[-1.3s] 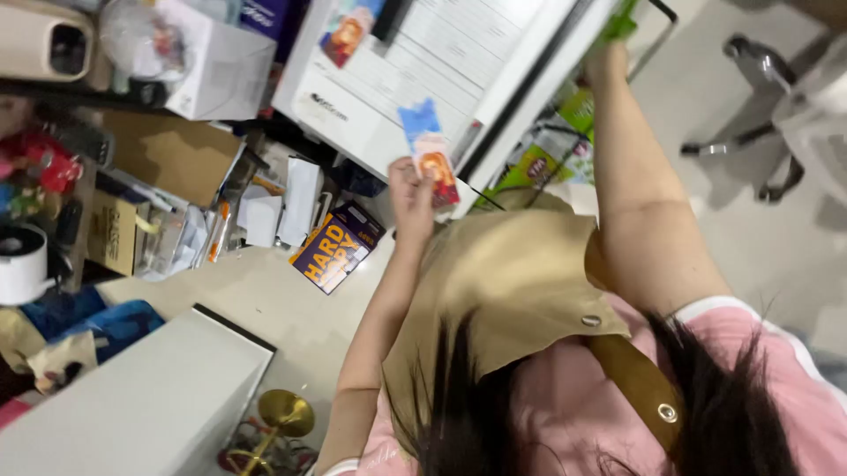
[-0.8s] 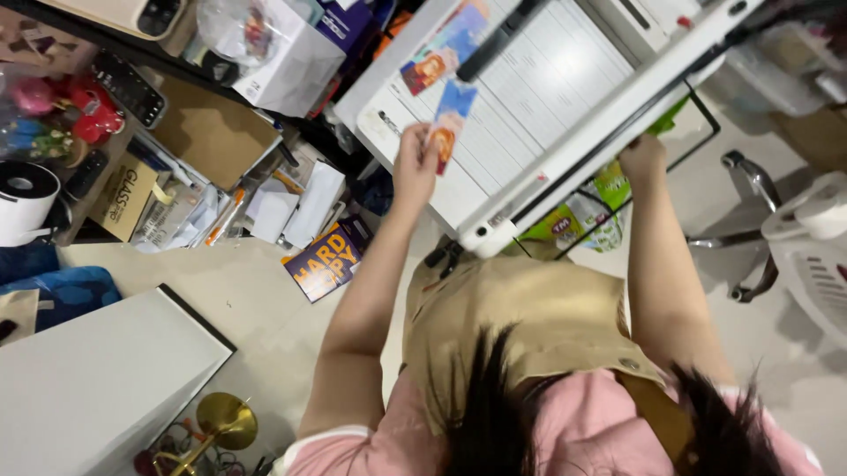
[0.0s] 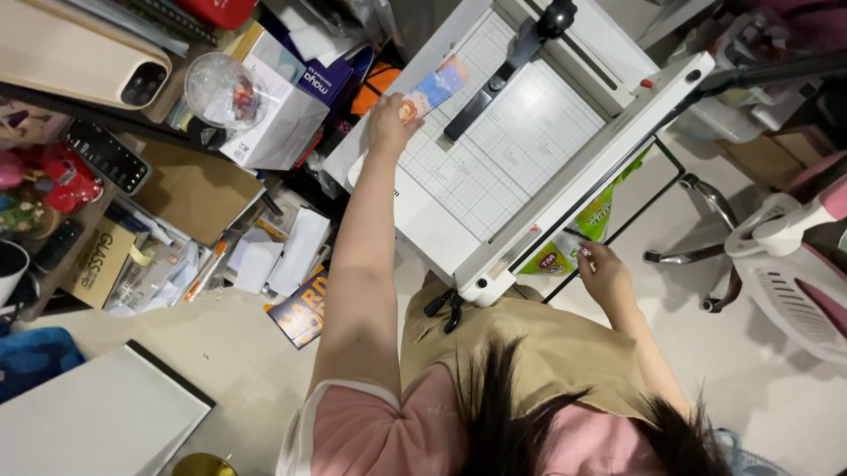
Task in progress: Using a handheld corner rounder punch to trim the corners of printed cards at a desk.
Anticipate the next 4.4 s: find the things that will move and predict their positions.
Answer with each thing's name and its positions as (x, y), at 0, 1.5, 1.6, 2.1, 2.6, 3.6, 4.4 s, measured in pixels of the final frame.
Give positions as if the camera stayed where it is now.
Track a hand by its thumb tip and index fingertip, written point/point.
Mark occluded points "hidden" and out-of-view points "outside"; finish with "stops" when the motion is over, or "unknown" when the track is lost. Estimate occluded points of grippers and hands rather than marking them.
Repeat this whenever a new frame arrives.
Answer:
blue and red card with red-haired girl: (426, 95) (393, 196) (397, 192) (363, 191) (220, 250) (303, 239) (416, 319)
black corner rounder punch: (206, 131) (206, 131) (206, 131) (206, 131) (253, 144) (384, 181) (464, 250)
peach and maroon illustrated card: (454, 70) (427, 178) (428, 183) (414, 192) stops
left hand: (425, 122)/(404, 96) (389, 210)/(381, 209) (392, 206)/(381, 206) (360, 197)/(360, 202) (221, 258)/(217, 256) (296, 238)/(290, 235) (404, 310)/(400, 274)
right hand: (577, 256)/(580, 242) (421, 189)/(432, 173) (422, 192)/(432, 174) (404, 177)/(414, 157) (180, 156)/(149, 141) (362, 191)/(372, 159) (474, 268)/(461, 237)

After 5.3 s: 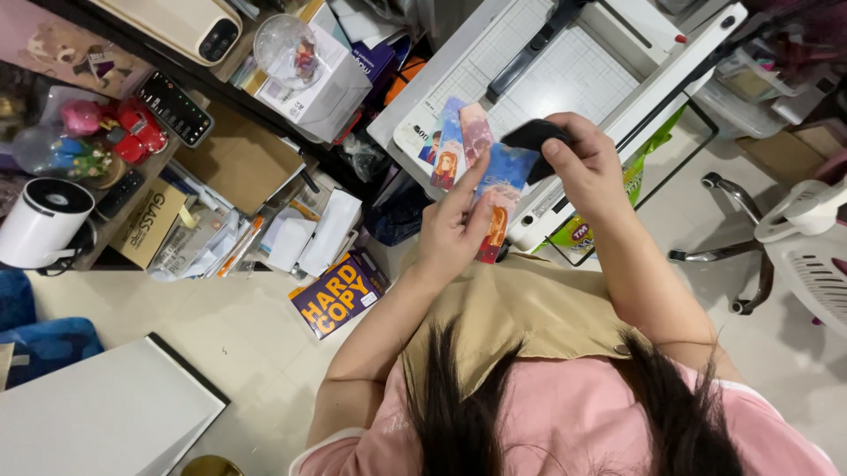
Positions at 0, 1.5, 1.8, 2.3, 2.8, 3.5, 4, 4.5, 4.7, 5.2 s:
blue and red card with red-haired girl: (499, 202) (493, 199) (493, 199) (475, 175) (418, 138) (450, 150) (455, 148) (460, 154) (457, 154) (453, 158)
black corner rounder punch: (537, 147) (539, 140) (581, 124) (539, 155) (539, 152) (530, 155) (536, 158) (539, 160) (537, 160) (528, 167)
left hand: (485, 198)/(484, 154) (479, 196)/(478, 152) (481, 196)/(476, 152) (411, 169)/(425, 120) (443, 147)/(450, 153) (478, 164)/(484, 181) (483, 162)/(487, 178) (487, 165)/(492, 183) (484, 164)/(491, 182) (509, 172)/(498, 163)
right hand: (548, 140)/(537, 130) (542, 128)/(545, 146) (603, 110)/(573, 129) (550, 151)/(545, 155) (555, 142)/(540, 152) (531, 148)/(528, 171) (533, 147)/(521, 164) (543, 154)/(535, 169) (539, 152)/(532, 166) (530, 163)/(524, 173)

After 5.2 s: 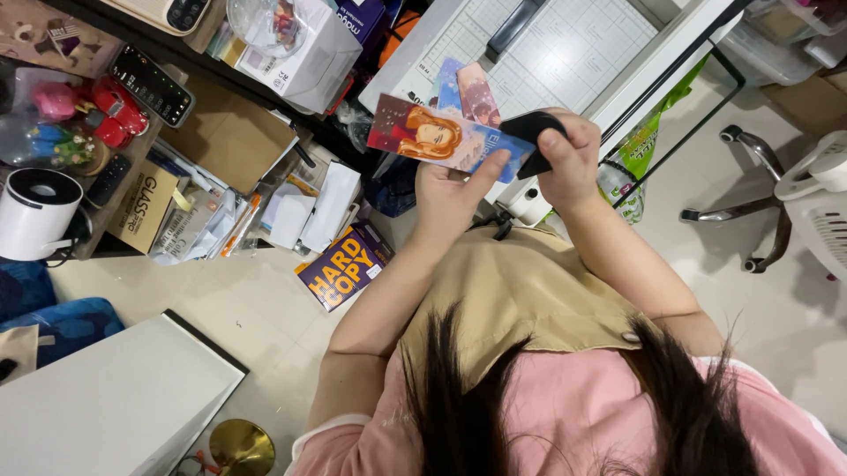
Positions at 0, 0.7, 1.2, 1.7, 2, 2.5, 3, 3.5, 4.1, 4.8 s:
blue and red card with red-haired girl: (450, 139) (447, 139) (446, 131) (448, 134) (445, 131) (474, 214) (490, 204) (481, 212) (480, 214) (506, 198)
black corner rounder punch: (533, 141) (529, 141) (529, 140) (531, 140) (533, 140) (544, 133) (530, 141) (546, 154) (551, 146) (535, 131)
left hand: (512, 153)/(499, 143) (510, 145)/(493, 154) (504, 147)/(493, 181) (504, 148)/(499, 145) (499, 151)/(492, 135) (496, 202)/(494, 166) (496, 183)/(518, 167) (486, 193)/(500, 176) (484, 190)/(500, 176) (501, 178)/(523, 161)
right hand: (534, 141)/(529, 151) (540, 137)/(521, 141) (553, 135)/(518, 140) (542, 129)/(527, 150) (552, 127)/(531, 155) (561, 115)/(556, 155) (553, 123)/(557, 156) (546, 132)/(541, 94) (559, 124)/(563, 90) (557, 108)/(553, 111)

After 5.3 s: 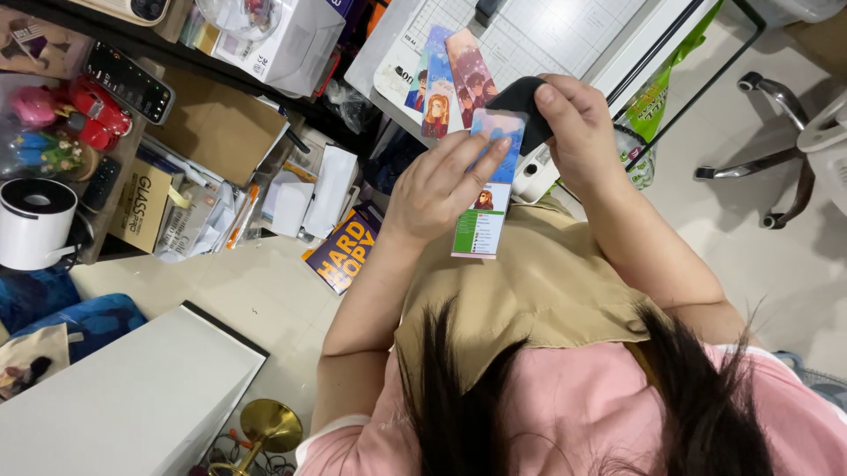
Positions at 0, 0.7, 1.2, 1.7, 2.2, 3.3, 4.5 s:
blue and red card with red-haired girl: (488, 184) (477, 187) (466, 184) (439, 182) (412, 121) (409, 129) (433, 130)
black corner rounder punch: (521, 111) (513, 117) (548, 84) (583, 103) (508, 155) (532, 98) (523, 123)
left hand: (480, 170)/(504, 142) (467, 165)/(497, 140) (459, 162)/(494, 141) (464, 157)/(467, 136) (466, 138)/(463, 152) (467, 142)/(463, 163) (491, 142)/(478, 172)
right hand: (539, 90)/(535, 116) (528, 95)/(535, 132) (572, 51)/(556, 80) (630, 77)/(545, 88) (529, 171)/(506, 132) (565, 83)/(551, 104) (541, 106)/(552, 139)

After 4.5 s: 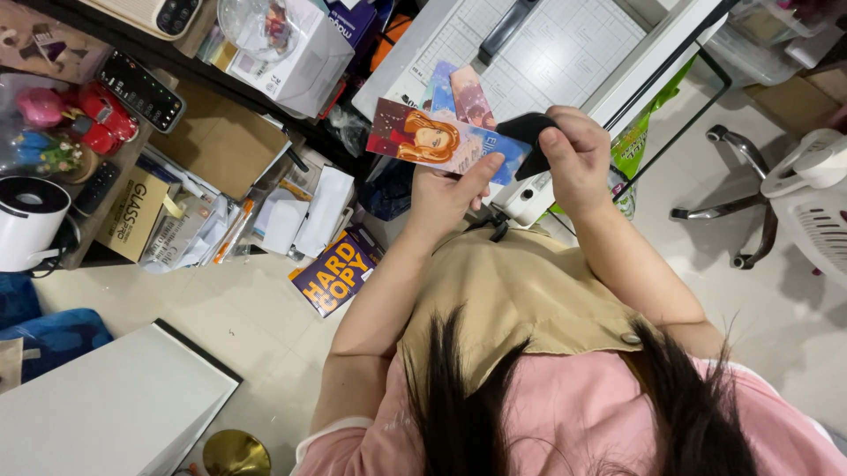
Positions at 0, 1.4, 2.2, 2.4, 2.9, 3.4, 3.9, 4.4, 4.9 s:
blue and red card with red-haired girl: (447, 141) (438, 120) (497, 172) (497, 171) (503, 177) (505, 173) (488, 172) (501, 112) (430, 134)
black corner rounder punch: (528, 143) (504, 192) (541, 115) (541, 113) (548, 122) (552, 115) (555, 144) (588, 104) (563, 123)
left hand: (501, 155)/(486, 183) (436, 115)/(431, 104) (504, 164)/(485, 115) (503, 160)/(487, 114) (512, 165)/(495, 119) (514, 157)/(500, 108) (506, 160)/(504, 111) (424, 140)/(424, 106) (461, 134)/(461, 177)
right hand: (546, 128)/(553, 159) (508, 186)/(503, 184) (559, 97)/(567, 126) (559, 101)/(569, 129) (555, 115)/(553, 136) (555, 111)/(554, 123) (571, 134)/(552, 146) (621, 86)/(586, 110) (601, 113)/(561, 122)

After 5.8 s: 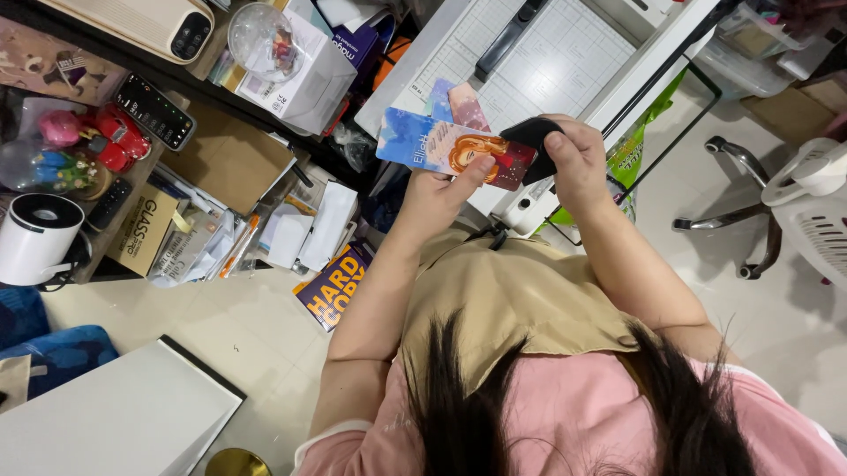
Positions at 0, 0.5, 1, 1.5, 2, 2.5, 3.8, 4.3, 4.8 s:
black corner rounder punch: (533, 147) (533, 152) (533, 157) (531, 161) (536, 161) (539, 183) (531, 186) (528, 186) (532, 179)
left hand: (492, 162)/(489, 167) (492, 165)/(492, 155) (492, 168)/(490, 156) (495, 168)/(493, 159) (495, 166)/(494, 162) (499, 177)/(497, 171) (498, 188)/(490, 167) (495, 188)/(489, 173) (499, 181)/(496, 172)
right hand: (541, 138)/(524, 153) (533, 147)/(529, 171) (535, 149)/(527, 169) (534, 158)/(526, 166) (553, 156)/(531, 170) (560, 188)/(529, 182) (556, 188)/(517, 183) (539, 184)/(517, 193) (540, 181)/(536, 188)

